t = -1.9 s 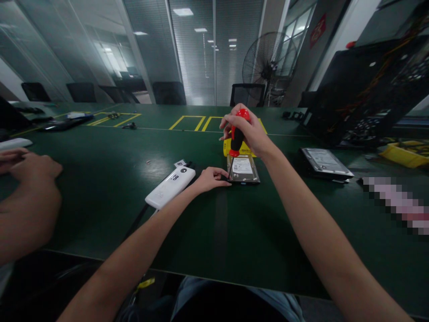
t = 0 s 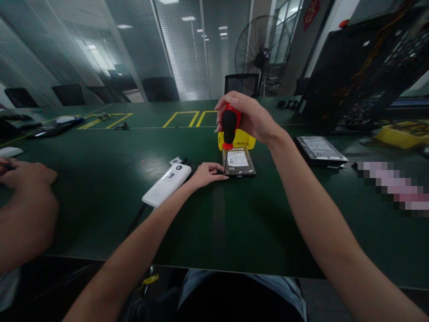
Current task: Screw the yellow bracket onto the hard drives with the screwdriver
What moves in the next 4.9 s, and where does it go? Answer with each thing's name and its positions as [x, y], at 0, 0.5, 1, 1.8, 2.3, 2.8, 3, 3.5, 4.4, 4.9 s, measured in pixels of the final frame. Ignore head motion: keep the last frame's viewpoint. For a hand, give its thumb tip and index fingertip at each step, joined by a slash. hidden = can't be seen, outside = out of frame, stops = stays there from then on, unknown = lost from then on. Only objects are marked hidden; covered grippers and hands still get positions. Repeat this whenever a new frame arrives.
red and black screwdriver: [229, 131] [229, 128] [229, 130] [231, 137] [228, 139] [237, 136] [238, 137] [235, 139] [230, 139] [238, 120]
right hand: [198, 98]/[187, 113] [192, 99]/[190, 109] [196, 96]/[187, 109] [191, 110]/[197, 114] [194, 104]/[188, 116] [198, 106]/[193, 111] [202, 102]/[193, 113] [198, 107]/[191, 113] [188, 114]/[183, 113] [208, 93]/[209, 91]

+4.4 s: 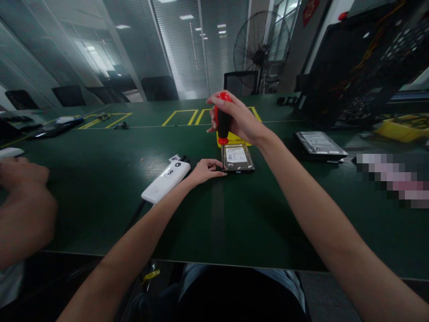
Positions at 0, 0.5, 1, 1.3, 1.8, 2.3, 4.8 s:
red and black screwdriver: [223, 126] [232, 110] [280, 155] [281, 158] [287, 152] stops
hard drive with white label: [237, 158] [237, 158] [237, 158] [237, 158] [237, 157] [230, 160] [194, 139]
hard drive with white label: [320, 144] [320, 144] [320, 144] [320, 144] [320, 144] [320, 144] [334, 135]
left hand: [193, 175]/[191, 170] [192, 175]/[191, 170] [193, 175]/[187, 162] [195, 176]/[188, 156] [199, 174]/[191, 156] [194, 178]/[188, 160] [160, 147]/[144, 132]
right hand: [182, 104]/[178, 104] [202, 83]/[203, 81] [232, 149]/[230, 143] [233, 153]/[233, 146] [215, 177]/[211, 155] unknown

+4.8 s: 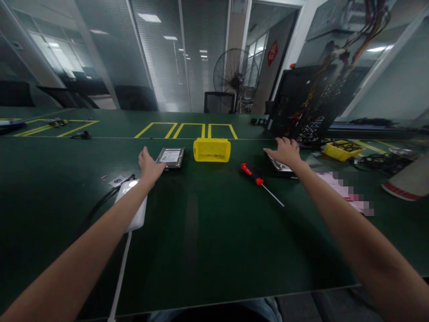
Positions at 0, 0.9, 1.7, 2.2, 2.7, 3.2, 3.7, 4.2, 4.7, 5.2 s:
hard drive with white label: [282, 162] [279, 155] [228, 182] [230, 188] [231, 190] [228, 191] [222, 186] stops
left hand: [134, 165]/[117, 149] [143, 161]/[141, 147] [188, 172]/[192, 168] [188, 167]/[190, 169] [181, 159]/[179, 163] [175, 163]/[177, 166] [166, 158]/[159, 154] [171, 161]/[159, 145] [165, 160]/[162, 153] [168, 161]/[167, 158]
right hand: [231, 151]/[242, 141] [236, 156]/[254, 147] [187, 194]/[201, 167] [214, 210]/[215, 173] [210, 213]/[215, 180] [201, 217]/[210, 184] [193, 209]/[205, 177] [228, 179]/[232, 174] [223, 186]/[227, 182] [224, 186]/[228, 183]

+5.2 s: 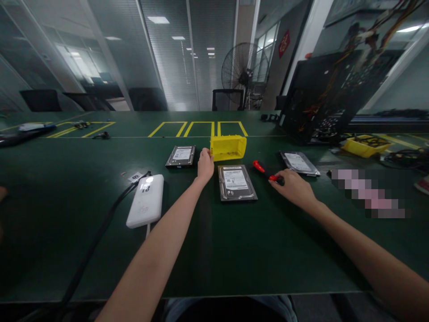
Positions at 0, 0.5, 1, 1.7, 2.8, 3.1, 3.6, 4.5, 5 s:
red and black screwdriver: [267, 174] [273, 178] [275, 177] [270, 174] [276, 178] stops
right hand: [238, 183]/[242, 180] [243, 188]/[249, 184] [241, 183]/[242, 173] [239, 181]/[233, 166] [204, 160]/[203, 157] stops

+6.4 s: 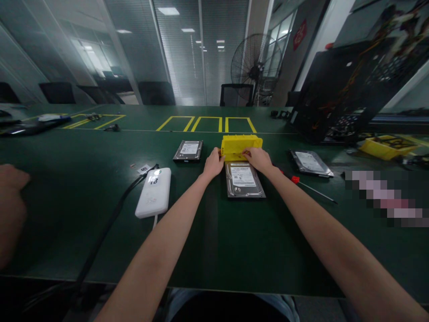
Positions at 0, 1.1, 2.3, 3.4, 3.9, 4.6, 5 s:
left hand: [192, 158]/[191, 155] [191, 158]/[190, 156] [189, 160]/[189, 157] [189, 160]/[189, 157] [186, 166]/[188, 163] [190, 168]/[192, 166] [190, 168]/[192, 163]
right hand: [212, 156]/[210, 155] [210, 158]/[208, 158] [195, 162]/[192, 162] [196, 164]/[192, 163] [202, 163]/[194, 162] [201, 163]/[192, 162] [207, 157]/[199, 153]

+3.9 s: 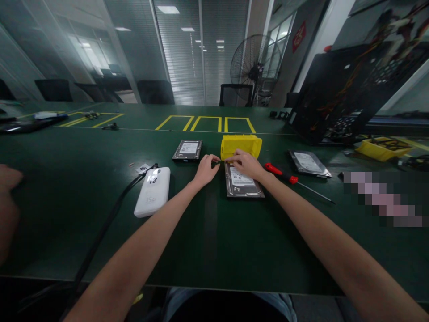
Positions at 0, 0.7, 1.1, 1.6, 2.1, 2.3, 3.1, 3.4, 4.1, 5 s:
red and black screwdriver: [286, 176] [286, 176] [286, 176] [285, 174] [253, 109] [238, 118] [238, 121] [238, 122] [233, 122] [230, 124]
right hand: [202, 163]/[193, 162] [201, 163]/[192, 162] [207, 157]/[199, 153] [244, 178]/[242, 170] [216, 110]/[225, 78] [202, 121]/[206, 92] [205, 122]/[210, 92] [204, 122]/[208, 93] [194, 122]/[198, 108] [193, 123]/[195, 99]

